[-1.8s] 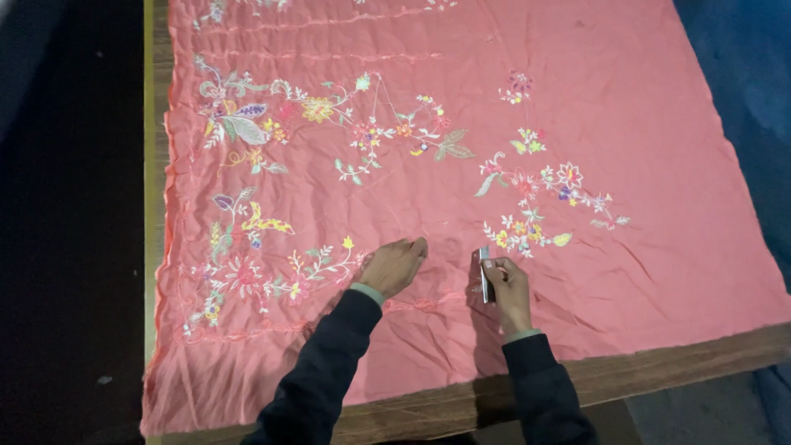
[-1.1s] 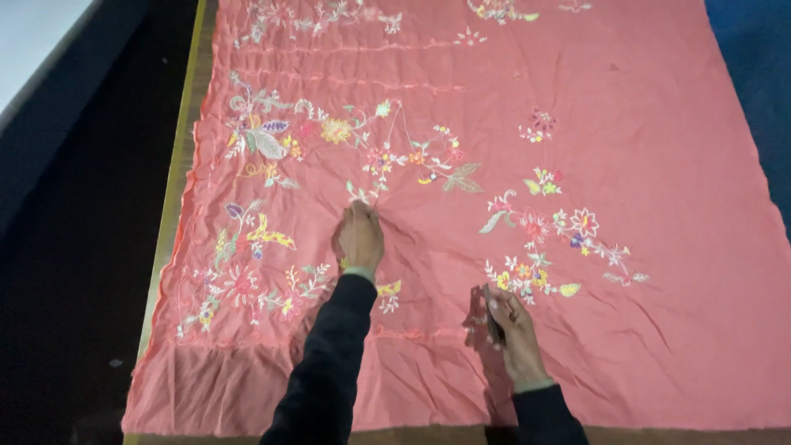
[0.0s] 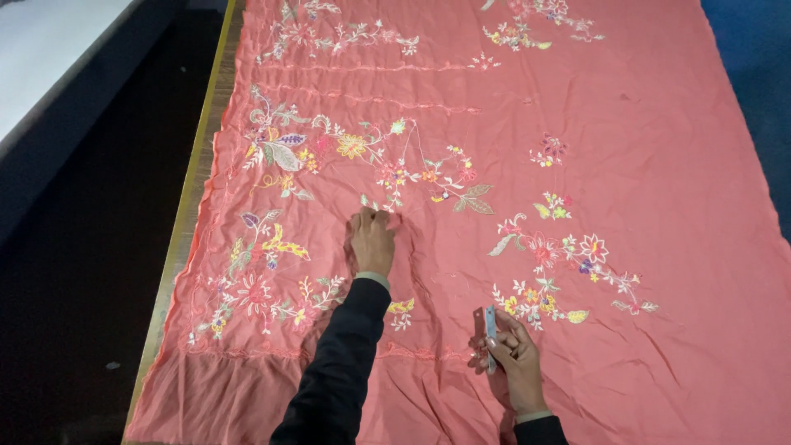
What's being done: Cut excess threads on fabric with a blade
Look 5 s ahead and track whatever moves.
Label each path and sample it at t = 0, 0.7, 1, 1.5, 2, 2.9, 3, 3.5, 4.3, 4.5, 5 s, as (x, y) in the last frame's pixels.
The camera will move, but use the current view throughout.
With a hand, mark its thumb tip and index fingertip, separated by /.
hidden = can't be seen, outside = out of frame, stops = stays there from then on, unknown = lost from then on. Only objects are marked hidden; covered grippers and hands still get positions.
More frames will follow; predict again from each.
small metal blade: (491, 334) (491, 332) (491, 336) (483, 356) (494, 115) (283, 117) (270, 112) (269, 153) (215, 359) (199, 370) (227, 355)
tuft of white threads: hidden hidden hidden hidden hidden (308, 210) (300, 215) (194, 210) outside outside outside
left hand: (396, 228)/(387, 217) (375, 208)/(377, 212) (377, 194)/(375, 198) (369, 195)/(370, 191) (373, 203)/(377, 199) (291, 208)/(300, 216) (284, 212)/(292, 219) (168, 211)/(192, 219) outside outside outside
right hand: (489, 338)/(496, 310) (492, 338)/(491, 325) (495, 341)/(490, 321) (499, 362)/(491, 353) (496, 128)/(502, 123) (293, 130)/(296, 125) (282, 127)/(282, 120) (283, 171)/(282, 164) (202, 350)/(197, 340) (196, 360)/(190, 359) (236, 368)/(239, 354)

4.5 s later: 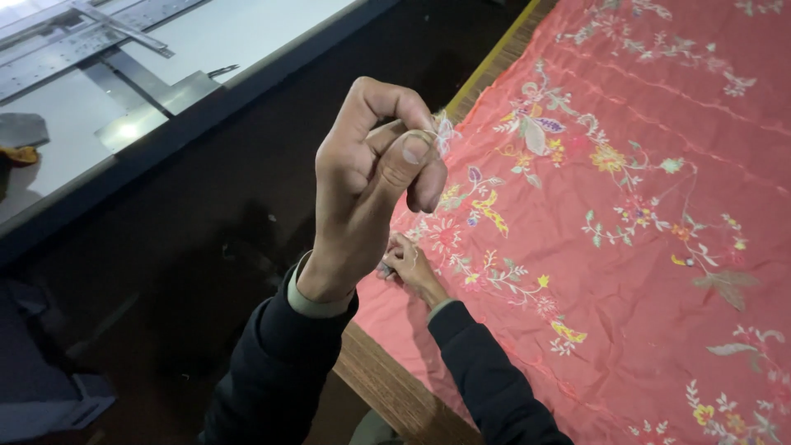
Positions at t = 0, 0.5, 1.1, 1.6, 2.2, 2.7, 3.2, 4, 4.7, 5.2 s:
small metal blade: (386, 266) (412, 269) (669, 327) outside outside outside outside (759, 216) (753, 167) (749, 148)
pink embroidered fabric: (711, 245) (711, 245) (711, 245) (741, 270) (749, 262) (761, 236) (787, 181) stops
tuft of white threads: (442, 131) (452, 145) (530, 233) hidden hidden hidden hidden hidden (684, 179) (709, 169)
left hand: (420, 134)/(417, 140) (435, 148)/(431, 150) (526, 232)/(528, 230) (492, 229)/(491, 224) (487, 228)/(484, 224) (482, 229)/(484, 228) (672, 194)/(686, 193) (685, 189)/(674, 174) (691, 182)/(694, 190) (703, 170)/(715, 178)
right hand: (387, 258)/(386, 254) (413, 283)/(420, 275) (673, 333)/(670, 342) outside outside outside outside (758, 219)/(755, 225) (756, 179)/(756, 182) (754, 160)/(756, 160)

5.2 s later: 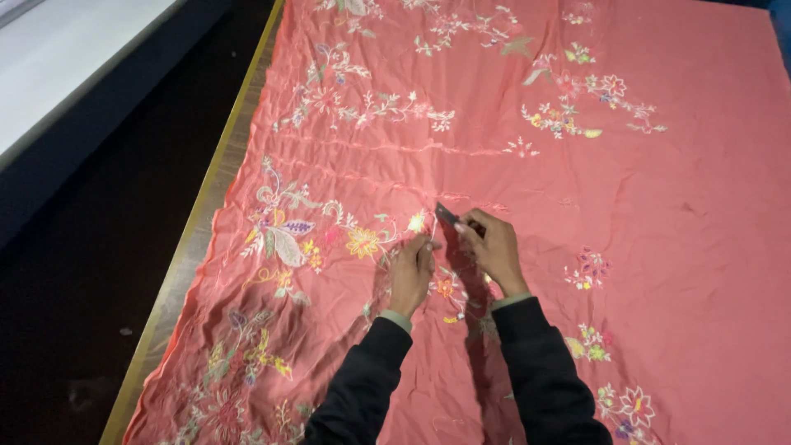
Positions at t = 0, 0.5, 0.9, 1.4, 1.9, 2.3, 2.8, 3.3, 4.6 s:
small metal blade: (449, 218) (459, 227) (486, 282) (503, 282) (497, 277) (479, 254) (477, 288) (445, 294) (444, 284)
tuft of white threads: (431, 242) (425, 251) (437, 279) (447, 276) (458, 275) (467, 272) (456, 277) (428, 275) (427, 279)
left hand: (427, 246)/(440, 248) (416, 256)/(432, 253) (434, 286)/(432, 283) (448, 282)/(444, 270) (461, 274)/(461, 279) (464, 276)/(462, 277) (455, 282)/(465, 283) (425, 273)/(439, 273) (431, 284)/(422, 286)
right hand: (456, 229)/(459, 226) (467, 238)/(467, 237) (490, 298)/(491, 296) (506, 292)/(509, 292) (499, 284)/(500, 284) (486, 265)/(484, 258) (488, 300)/(484, 292) (448, 300)/(447, 297) (447, 294)/(447, 291)

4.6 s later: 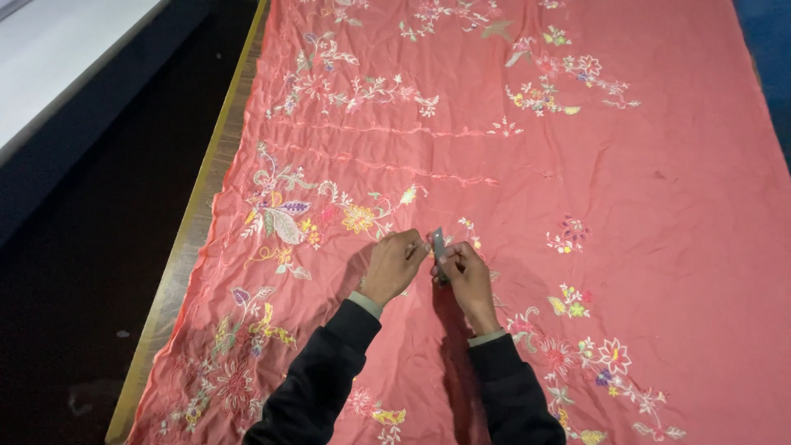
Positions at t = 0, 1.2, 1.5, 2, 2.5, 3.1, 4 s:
small metal blade: (439, 250) (432, 244) (391, 250) (435, 267) (458, 273) (419, 250) (378, 235)
tuft of white threads: (423, 246) (361, 222) (365, 223) (370, 267) hidden hidden hidden
left hand: (427, 250)/(418, 253) (362, 221)/(362, 237) (368, 222)/(366, 234) (370, 269)/(365, 267) (359, 223)/(360, 224) (378, 249)/(378, 241) (367, 234)/(366, 233)
right hand: (442, 259)/(442, 256) (438, 254)/(438, 248) (396, 261)/(398, 257) (436, 274)/(438, 272) (458, 280)/(461, 277) (418, 257)/(421, 255) (382, 242)/(383, 238)

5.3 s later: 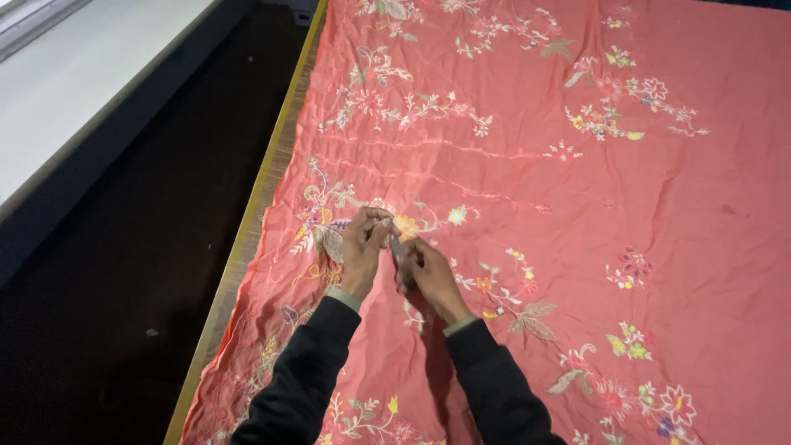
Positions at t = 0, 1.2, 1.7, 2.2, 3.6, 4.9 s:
small metal blade: (398, 251) (452, 213) (443, 228) (416, 229) (385, 213) (379, 197)
tuft of white threads: (386, 224) (423, 229) (415, 223) (378, 224) (372, 212) (356, 208)
left hand: (389, 221)/(392, 218) (432, 230)/(436, 228) (415, 221)/(423, 225) (378, 224)/(387, 223) (370, 212)/(377, 219) (357, 206)/(363, 201)
right hand: (401, 265)/(395, 256) (453, 221)/(455, 222) (447, 241)/(446, 240) (418, 245)/(418, 240) (388, 226)/(387, 219) (383, 213)/(386, 206)

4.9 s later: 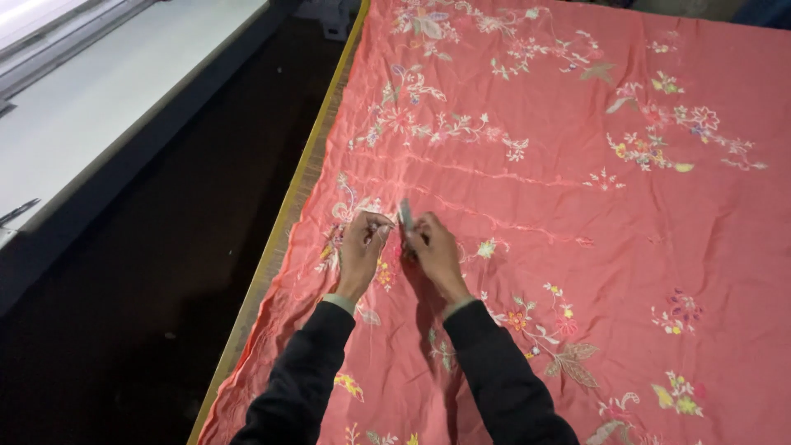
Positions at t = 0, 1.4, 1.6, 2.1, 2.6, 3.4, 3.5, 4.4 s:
small metal blade: (405, 218) (378, 210) (348, 228) (425, 261) (431, 278) (385, 288) (360, 293) (337, 266)
tuft of white threads: (383, 229) (327, 214) (326, 217) (321, 297) (312, 308) hidden hidden (256, 271)
left hand: (383, 227)/(390, 223) (332, 216)/(332, 207) (328, 216)/(329, 212) (328, 297)/(324, 290) (322, 303)/(322, 308) (338, 293)/(338, 297) (338, 294)/(339, 295) (267, 260)/(268, 267)
right hand: (409, 234)/(413, 227) (379, 224)/(382, 216) (352, 234)/(351, 224) (426, 275)/(429, 266) (436, 288)/(438, 283) (384, 303)/(386, 291) (365, 304)/(365, 296) (337, 281)/(340, 268)

